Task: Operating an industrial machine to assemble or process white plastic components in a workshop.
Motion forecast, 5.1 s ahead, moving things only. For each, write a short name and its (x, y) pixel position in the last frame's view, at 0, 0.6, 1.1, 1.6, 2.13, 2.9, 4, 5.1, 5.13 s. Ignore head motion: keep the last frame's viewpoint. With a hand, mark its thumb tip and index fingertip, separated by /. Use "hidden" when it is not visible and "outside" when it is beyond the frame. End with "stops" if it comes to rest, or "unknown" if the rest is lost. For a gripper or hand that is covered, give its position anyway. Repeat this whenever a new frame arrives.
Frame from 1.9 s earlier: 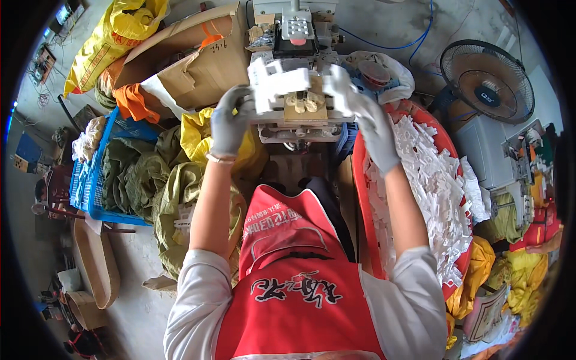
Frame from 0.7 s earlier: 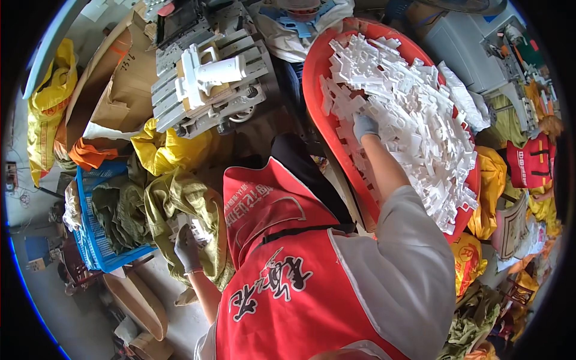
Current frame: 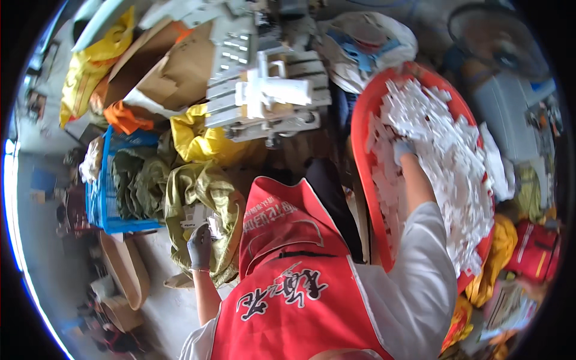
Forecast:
white plastic toy gun shell: (272, 88) (272, 88) (268, 77) (184, 173) hidden hidden hidden hidden hidden
white plastic toy gun shell: hidden (417, 174) (400, 110) (274, 79) (269, 79) (269, 79) (274, 78) hidden hidden
white plastic toy gun shell: hidden hidden hidden hidden hidden hidden (400, 113) (272, 87) (272, 87)
left hand: (206, 230)/(205, 224) (210, 142)/(209, 129) (247, 100)/(241, 82) (185, 194)/(179, 188) (183, 221)/(178, 218) (204, 202)/(205, 196) (244, 94)/(238, 73) (186, 221)/(180, 217) (187, 221)/(182, 216)
right hand: (399, 154)/(395, 143) (418, 182)/(415, 176) (406, 137)/(408, 115) (299, 97)/(280, 72) (402, 160)/(404, 150) (405, 202)/(412, 186) (409, 136)/(404, 122) (413, 170)/(415, 169) (411, 175)/(413, 174)

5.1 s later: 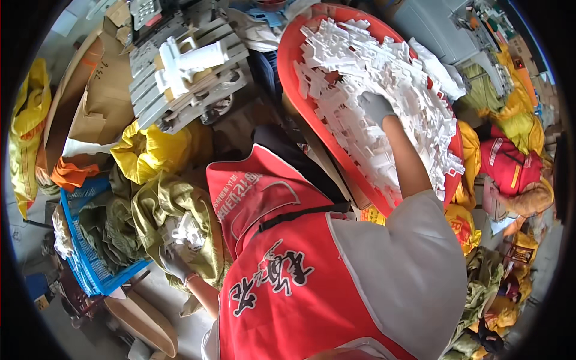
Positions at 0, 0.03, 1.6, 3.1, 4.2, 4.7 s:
white plastic toy gun shell: hidden hidden (353, 115) (187, 65) stops
left hand: (167, 244)/(160, 242) (168, 243)/(161, 241) (158, 107)/(146, 93) (172, 241)/(166, 237) (187, 214)/(184, 208) (184, 222)/(182, 216)
right hand: (357, 98)/(359, 97) (357, 104)/(359, 103) (358, 126)/(355, 115) (358, 100)/(355, 91) (370, 105)/(368, 99) (373, 102)/(369, 88)

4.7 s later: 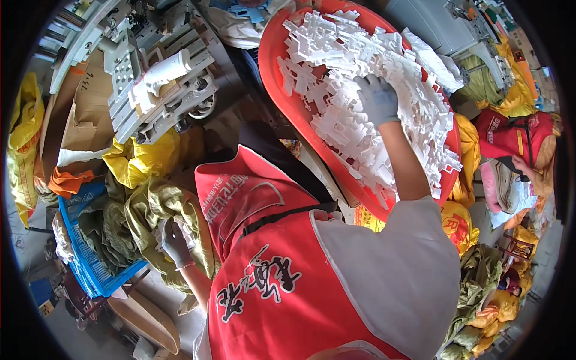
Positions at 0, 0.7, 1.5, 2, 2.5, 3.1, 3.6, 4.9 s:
white plastic toy gun shell: (156, 79) (156, 79) (127, 84) (137, 190) hidden hidden hidden hidden
white plastic toy gun shell: hidden hidden (259, 20) (154, 76) (156, 76) (156, 76) (156, 76) (147, 219)
white plastic toy gun shell: hidden hidden hidden hidden hidden hidden (354, 122) (156, 76)
left hand: (173, 223)/(171, 218) (165, 203)/(161, 196) (120, 119)/(108, 109) (143, 213)/(136, 209) (156, 244)/(152, 241) (161, 222)/(159, 217) (133, 171)/(129, 161) (151, 236)/(147, 234)
right hand: (360, 95)/(356, 81) (347, 120)/(338, 113) (292, 44)/(287, 26) (196, 62)/(170, 59) (351, 124)/(348, 110) (350, 125)/(352, 107) (367, 138)/(362, 119) (223, 63)/(209, 41)

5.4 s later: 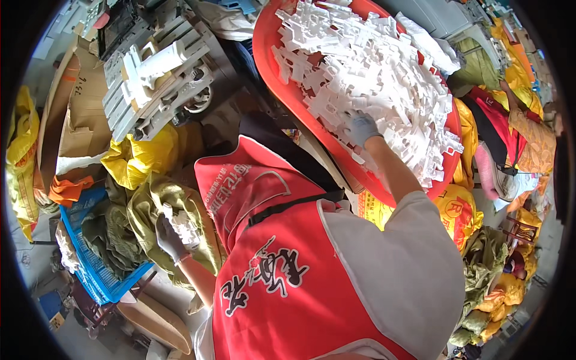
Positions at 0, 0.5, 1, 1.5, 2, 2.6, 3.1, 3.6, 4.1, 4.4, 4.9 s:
white plastic toy gun shell: (151, 70) (151, 70) (151, 70) (151, 70) (117, 112) (146, 209) hidden hidden hidden hidden hidden
white plastic toy gun shell: hidden hidden hidden (342, 70) (168, 38) (153, 67) stops
left hand: (164, 220)/(160, 216) (168, 225)/(166, 221) (166, 208)/(163, 200) (129, 113)/(117, 97) (120, 143)/(108, 136) (155, 229)/(148, 227) (172, 223)/(168, 217) (174, 217)/(172, 211) (176, 217)/(173, 210) (178, 211)/(176, 205) (168, 186)/(163, 178)
right hand: (346, 130)/(342, 114) (355, 95)/(355, 87) (339, 106)/(338, 91) (350, 85)/(349, 73) (206, 39)/(188, 23) (247, 43)/(232, 26) (331, 120)/(329, 110) (370, 79)/(367, 74) (342, 93)/(354, 78) (338, 85)/(361, 72) (327, 77)/(323, 66)

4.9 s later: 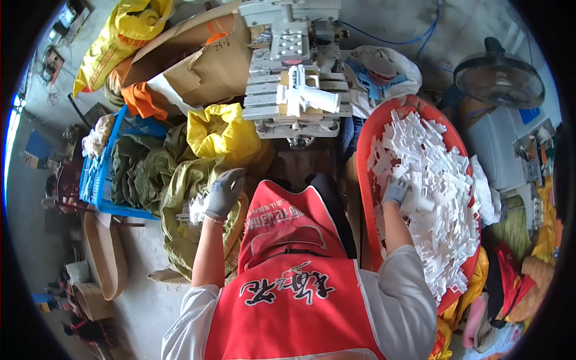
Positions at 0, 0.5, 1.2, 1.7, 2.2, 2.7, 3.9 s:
white plastic toy gun shell: (306, 93) (306, 93) (218, 133) (205, 199) hidden hidden hidden
white plastic toy gun shell: hidden (401, 174) (306, 93) (300, 93) (300, 93) (300, 93) (229, 126)
left hand: (240, 179)/(240, 171) (261, 113)/(260, 99) (207, 153)/(202, 145) (190, 209)/(186, 202) (213, 201)/(212, 194) (215, 198)/(216, 193) (214, 147)/(209, 138)
right hand: (395, 183)/(397, 173) (401, 195)/(406, 174) (326, 106)/(314, 88) (410, 185)/(411, 178) (404, 211)/(403, 203) (399, 225)/(397, 209) (336, 101)/(330, 82)

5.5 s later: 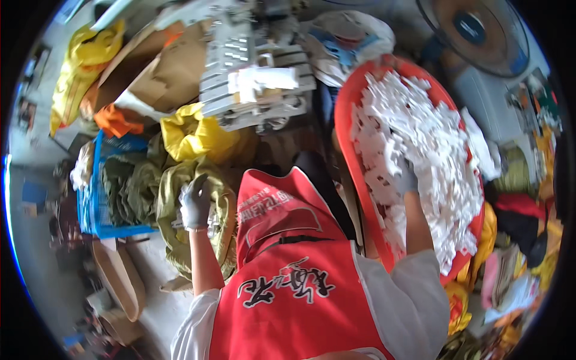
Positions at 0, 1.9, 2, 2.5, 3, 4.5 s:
white plastic toy gun shell: (259, 81) (191, 198) (195, 196) (195, 196) hidden hidden
white plastic toy gun shell: (394, 155) (261, 75) (261, 75) (261, 75) (261, 75) (181, 178)
white plastic toy gun shell: hidden hidden hidden hidden (386, 171) (262, 72)
left hand: (202, 186)/(201, 180) (175, 221)/(171, 214) (178, 216)/(175, 210) (193, 209)/(189, 201) (201, 178)/(200, 170) (179, 197)/(172, 193)
right hand: (397, 174)/(399, 155) (399, 148)/(399, 151) (386, 157)/(388, 153) (382, 152)/(382, 146) (387, 178)/(385, 175) (293, 82)/(274, 66)

